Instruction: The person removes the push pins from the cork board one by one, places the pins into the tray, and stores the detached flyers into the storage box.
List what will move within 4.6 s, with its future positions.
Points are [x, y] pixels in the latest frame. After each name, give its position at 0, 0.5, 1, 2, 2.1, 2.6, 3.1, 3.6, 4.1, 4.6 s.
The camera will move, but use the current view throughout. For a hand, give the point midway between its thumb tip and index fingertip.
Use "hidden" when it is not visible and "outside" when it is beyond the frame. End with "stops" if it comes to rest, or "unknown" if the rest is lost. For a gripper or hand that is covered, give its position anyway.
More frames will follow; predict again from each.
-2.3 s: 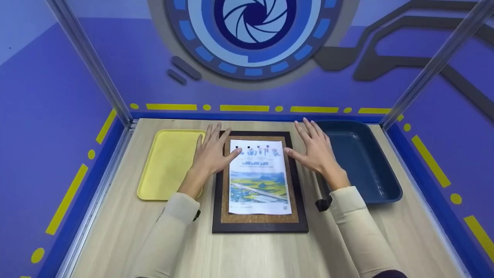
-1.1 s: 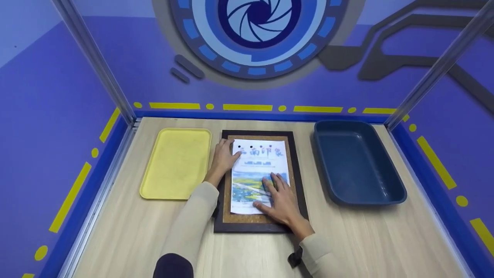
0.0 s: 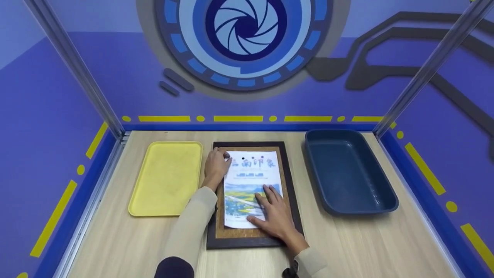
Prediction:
black push pin: [230, 158] [230, 158] [230, 157] [218, 150] [212, 151] [190, 162] [189, 165] stops
left hand: [234, 161] [233, 160] [233, 160] [221, 153] [215, 154] [193, 164] [194, 169] stops

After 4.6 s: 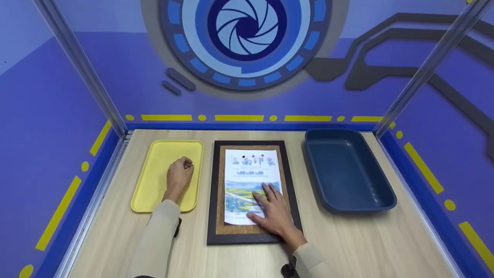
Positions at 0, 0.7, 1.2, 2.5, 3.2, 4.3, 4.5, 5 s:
left hand: [195, 168] [197, 168] [197, 168] [215, 156] [243, 161] stops

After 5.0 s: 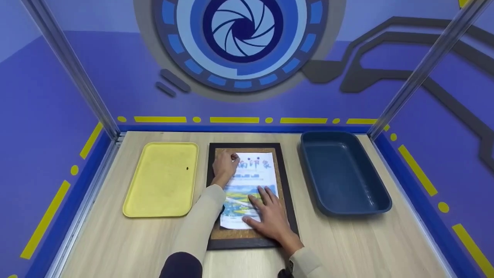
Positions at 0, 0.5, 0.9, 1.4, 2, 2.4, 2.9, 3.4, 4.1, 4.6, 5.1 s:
black push pin: [239, 159] [238, 159] [237, 157] [237, 157] [229, 148] [211, 143] [183, 152] [175, 157] [184, 166] stops
left hand: [241, 161] [240, 161] [240, 160] [240, 160] [233, 150] [214, 147] [187, 154] [179, 160] [187, 169] stops

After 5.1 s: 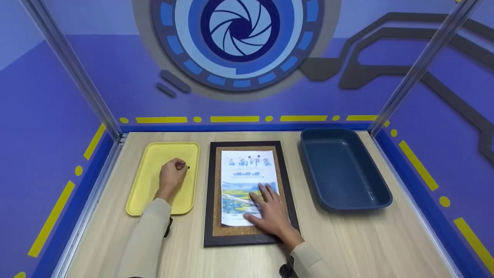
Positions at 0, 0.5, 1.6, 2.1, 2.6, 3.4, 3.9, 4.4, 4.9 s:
left hand: [189, 168] [189, 166] [251, 152] [252, 159] stops

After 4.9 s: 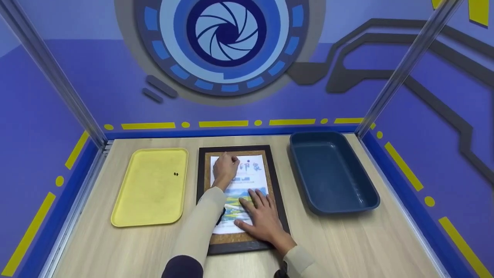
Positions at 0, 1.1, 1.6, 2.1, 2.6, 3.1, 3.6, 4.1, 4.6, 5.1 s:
gray-brown push pin: [239, 160] [227, 149] [204, 155] [178, 159] [170, 170] stops
left hand: [241, 164] [231, 153] [206, 157] [182, 162] [174, 172] [176, 174] [176, 174] [176, 175] [188, 160] [229, 156]

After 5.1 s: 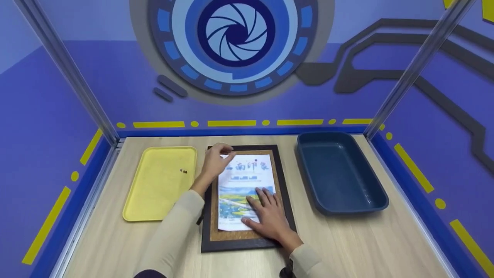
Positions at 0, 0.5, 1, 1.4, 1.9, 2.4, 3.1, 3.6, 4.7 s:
left hand: [236, 154] [256, 158] stops

